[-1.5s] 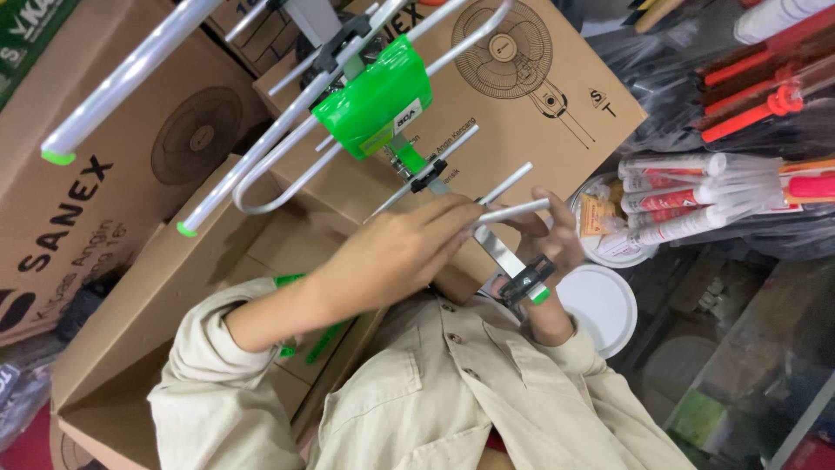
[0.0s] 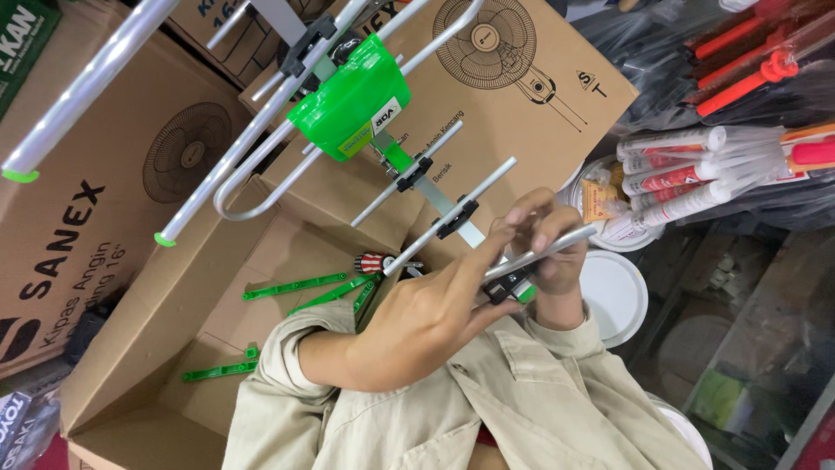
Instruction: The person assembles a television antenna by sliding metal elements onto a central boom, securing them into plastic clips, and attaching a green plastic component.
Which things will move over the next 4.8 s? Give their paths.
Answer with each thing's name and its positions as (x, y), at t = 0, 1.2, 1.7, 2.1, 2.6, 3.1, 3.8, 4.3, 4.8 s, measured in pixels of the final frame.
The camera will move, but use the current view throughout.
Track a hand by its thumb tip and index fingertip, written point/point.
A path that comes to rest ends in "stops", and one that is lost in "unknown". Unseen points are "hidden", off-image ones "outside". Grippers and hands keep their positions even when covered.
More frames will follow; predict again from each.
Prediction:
short aluminium rod: (519, 262) (508, 262) (512, 270) (508, 274) stops
left hand: (514, 310)/(500, 225) (435, 263)/(456, 221) (455, 266)/(462, 215) (484, 313)/(482, 241) (493, 325)/(470, 305) (492, 316)/(473, 288) (493, 308)/(470, 298) (503, 311)/(472, 302) (476, 305)/(452, 309)
right hand: (550, 271)/(538, 243) (551, 239)/(581, 171) (561, 253)/(586, 229) (554, 259)/(551, 245) (547, 279)/(521, 254) (523, 296)/(515, 250) (514, 293)/(523, 251) (512, 282)/(528, 251) (516, 283)/(522, 252)

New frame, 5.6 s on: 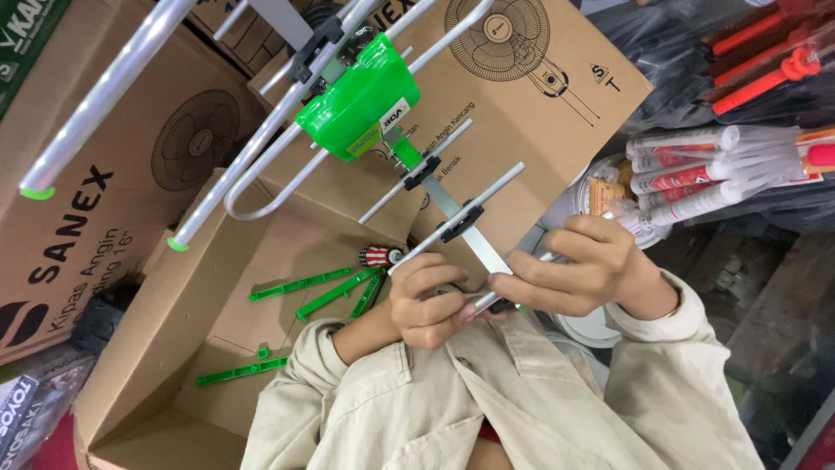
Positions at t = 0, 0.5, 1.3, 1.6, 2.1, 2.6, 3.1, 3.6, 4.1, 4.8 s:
TV antenna with green housing: (357, 99) (364, 96) (366, 94) (371, 93) (373, 97) (376, 90) (381, 91) (377, 93) stops
short aluminium rod: (514, 281) (519, 282) (534, 270) (545, 266) (541, 276) (543, 272) (539, 279) (540, 276) (545, 272) (546, 266)
left hand: (486, 303)/(464, 309) (500, 310)/(467, 311) (410, 172)/(403, 161) (454, 207)/(463, 164) (456, 223)/(447, 180) (457, 221)/(447, 179) (458, 222)/(450, 183) (458, 222)/(450, 178) stops
right hand: (508, 273)/(492, 270) (522, 272)/(512, 262) (630, 249)/(642, 189) (616, 235)/(603, 192) (599, 236)/(583, 243) (595, 246)/(582, 239) (585, 266)/(571, 252) (580, 259)/(573, 246) (587, 254)/(576, 242) (596, 234)/(585, 234)

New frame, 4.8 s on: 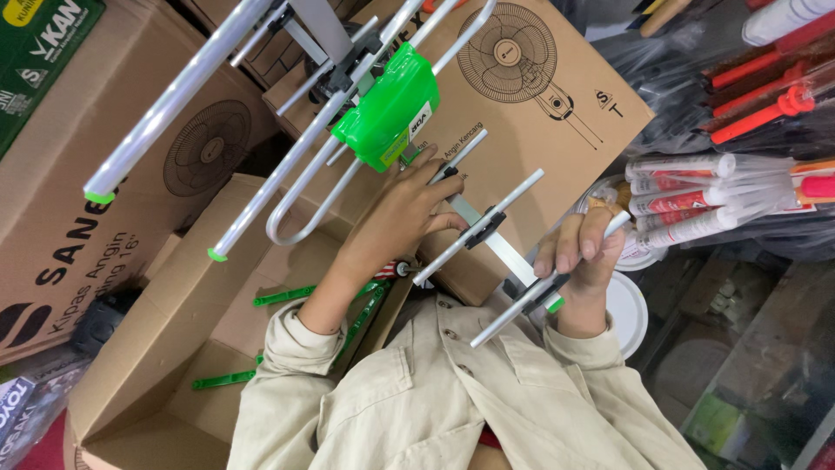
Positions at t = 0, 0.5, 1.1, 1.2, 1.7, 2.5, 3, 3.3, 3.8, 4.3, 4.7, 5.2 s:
TV antenna with green housing: (386, 110) (384, 110) (389, 112) (390, 112) (390, 112) (390, 112) (390, 111) (389, 108) (395, 107) (418, 112) stops
short aluminium rod: (549, 281) (551, 278) (553, 283) (557, 280) (554, 281) (558, 277) (554, 277) (548, 273) (551, 272) (569, 277) stops
green plastic strip: hidden hidden hidden hidden hidden (344, 303) (344, 303) (344, 303) (344, 303) (344, 303) (344, 303) (365, 319)
left hand: (466, 234)/(456, 191) (466, 234)/(458, 193) (469, 235)/(460, 194) (470, 235)/(462, 192) (471, 232)/(458, 137) (453, 236)/(451, 153) (449, 238)/(448, 157) (448, 243)/(450, 160) (455, 255)/(445, 164) (363, 358)/(337, 282) (321, 381)/(294, 334) (320, 394)/(301, 349)
right hand: (598, 250)/(587, 250) (607, 257)/(586, 244) (617, 246)/(602, 232) (622, 241)/(606, 219) (538, 211)/(511, 164) (521, 200)/(513, 191) (519, 198)/(509, 183) (523, 198)/(508, 174) (533, 194)/(529, 160) (438, 287)/(441, 282) (342, 323)/(325, 308) (368, 298)/(363, 295)

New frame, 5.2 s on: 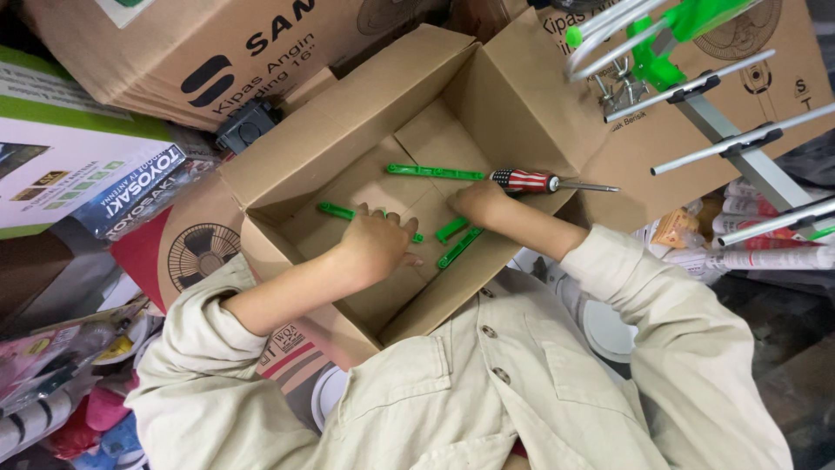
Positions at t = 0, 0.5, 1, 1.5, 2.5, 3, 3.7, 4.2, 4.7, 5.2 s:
TV antenna with green housing: (691, 13) (691, 13) (691, 13) (691, 13) outside outside outside outside stops
short aluminium rod: (799, 215) (799, 215) (799, 215) (799, 215) (709, 222) (716, 227) (715, 226) (714, 223) (708, 226) (707, 230)
green plastic strip: (454, 227) (446, 214) (588, 218) outside (819, 96) (833, 103) (834, 102) outside outside (827, 105)
left hand: (416, 267)/(407, 222) (445, 252)/(423, 209) (558, 166)/(560, 175) (827, 65)/(828, 48) (736, 62)/(756, 18) (736, 58)/(760, 25) (735, 59)/(750, 44) (732, 57)/(748, 41) (727, 58)/(745, 41) (726, 64)/(745, 45)
right hand: (464, 208)/(458, 205) (457, 226)/(450, 209) (594, 265)/(616, 238) outside (834, 128)/outside outside (834, 132)/outside outside outside (778, 120)/(831, 100)

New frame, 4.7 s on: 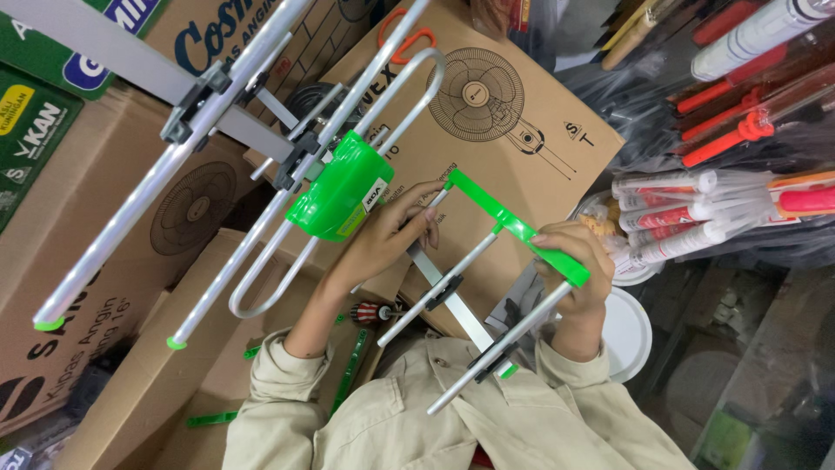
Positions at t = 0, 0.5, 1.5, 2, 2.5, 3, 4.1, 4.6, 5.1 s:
green plastic strip: (518, 226) (523, 228) (521, 235) (519, 238) (520, 235) (522, 236) (516, 245) (519, 229) (519, 233)
right hand: (529, 255)/(544, 235) (498, 247)/(524, 223) (490, 244)/(521, 229) (489, 249)/(513, 225) (507, 244)/(502, 223) (510, 244)/(504, 226) (503, 255)/(499, 231) (478, 259)/(497, 203) (479, 242)/(499, 214)

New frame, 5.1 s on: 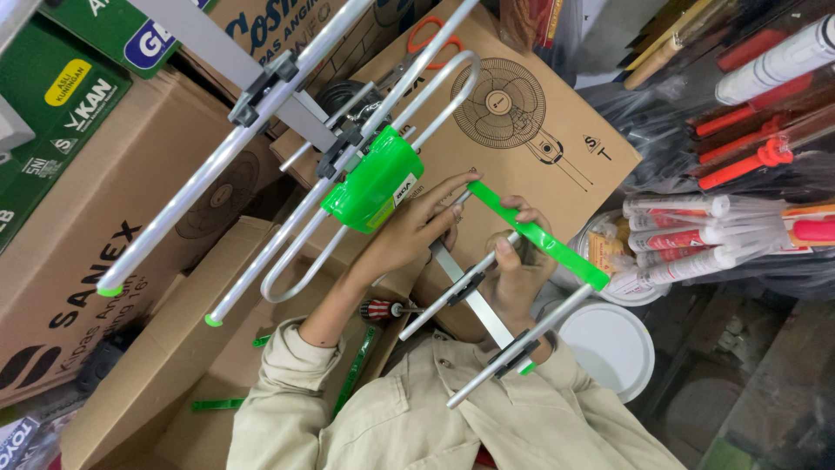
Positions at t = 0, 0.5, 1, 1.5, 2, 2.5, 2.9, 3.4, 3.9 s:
right hand: (498, 242)/(518, 217) (502, 240)/(518, 217) (575, 269)/(578, 221) (586, 304)/(577, 244) (589, 300)/(565, 226) (592, 292)/(554, 236) (577, 254)/(559, 208) (509, 239)/(516, 205) (510, 232)/(513, 212)

